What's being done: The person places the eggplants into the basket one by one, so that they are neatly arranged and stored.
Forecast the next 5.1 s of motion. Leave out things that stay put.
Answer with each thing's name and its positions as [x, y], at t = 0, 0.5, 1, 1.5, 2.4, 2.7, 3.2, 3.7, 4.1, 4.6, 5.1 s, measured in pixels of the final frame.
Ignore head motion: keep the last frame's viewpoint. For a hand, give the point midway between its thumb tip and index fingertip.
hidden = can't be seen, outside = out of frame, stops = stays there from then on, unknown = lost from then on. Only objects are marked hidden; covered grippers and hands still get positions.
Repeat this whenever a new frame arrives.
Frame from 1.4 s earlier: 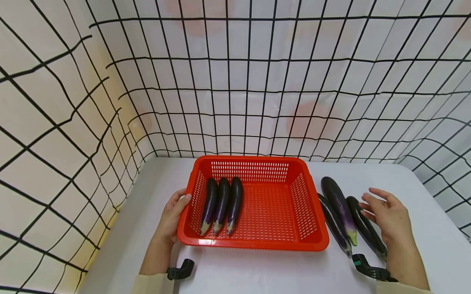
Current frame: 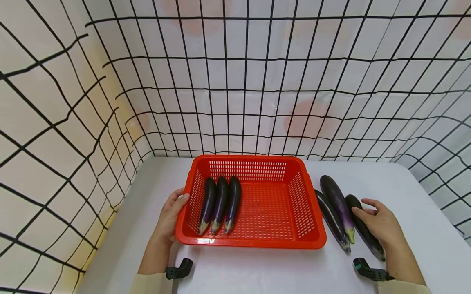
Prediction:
dark purple eggplant: [364, 225] [364, 227] [366, 221] [366, 218] [357, 210] [353, 207] [341, 201] [325, 192] [309, 185] [287, 180] [267, 184]
right hand: [361, 202] [367, 201] [367, 198] [371, 198] [361, 193] [358, 189] [347, 182] [332, 171] [314, 162] [291, 159] [270, 164]

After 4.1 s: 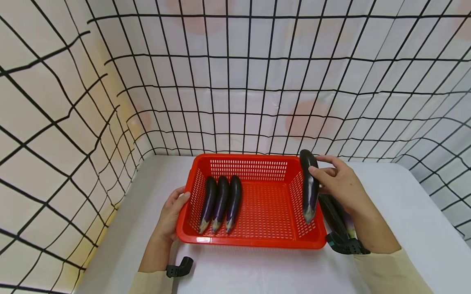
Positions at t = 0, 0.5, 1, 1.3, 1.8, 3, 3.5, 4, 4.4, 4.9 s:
dark purple eggplant: [310, 185] [288, 180] [268, 184] [258, 188] [250, 196] [248, 205] stops
right hand: [316, 162] [293, 158] [271, 164] [261, 169] [252, 177] [253, 185] [254, 178] [261, 168] [270, 166] [293, 163]

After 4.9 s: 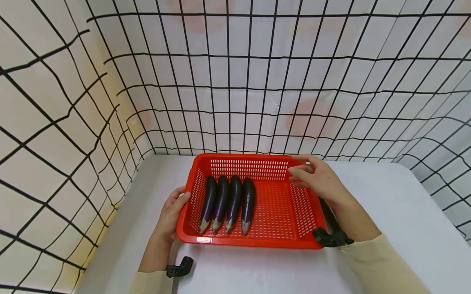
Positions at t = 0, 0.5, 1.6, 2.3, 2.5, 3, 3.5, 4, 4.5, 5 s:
large eggplant with green stem: [338, 203] [338, 203] [338, 203] [343, 208] [343, 207] [346, 195] [338, 180] [308, 180] [281, 182] [267, 194]
right hand: [293, 163] [328, 162] [346, 194] [345, 195] [346, 193] [350, 184] [345, 168] [315, 163] [287, 165] [272, 176]

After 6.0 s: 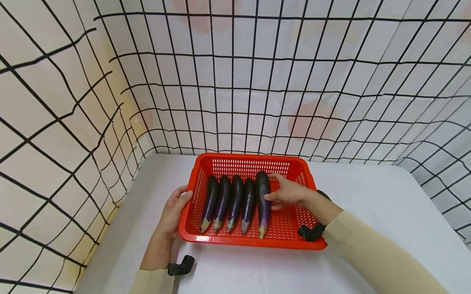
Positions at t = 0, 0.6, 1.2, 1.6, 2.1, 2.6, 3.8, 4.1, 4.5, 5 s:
slender dark eggplant: [324, 196] [324, 196] [324, 196] [324, 196] [324, 196] [324, 196] [324, 196] [343, 216] [345, 218] [357, 214]
right hand: [268, 186] [268, 186] [268, 188] [269, 187] [273, 179] [295, 161] [341, 199] [334, 203] [336, 203] [345, 197]

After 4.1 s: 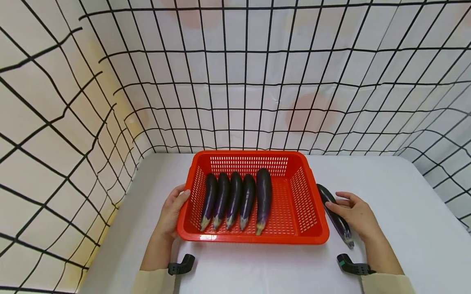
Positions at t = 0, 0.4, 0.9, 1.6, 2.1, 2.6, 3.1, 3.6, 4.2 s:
slender dark eggplant: [336, 216] [338, 217] [348, 213] [337, 203] [310, 214] [286, 199] [284, 206] [276, 207] [275, 211]
right hand: [334, 197] [336, 197] [345, 191] [325, 168] [302, 170] [287, 170] [282, 177] [280, 182] [280, 186]

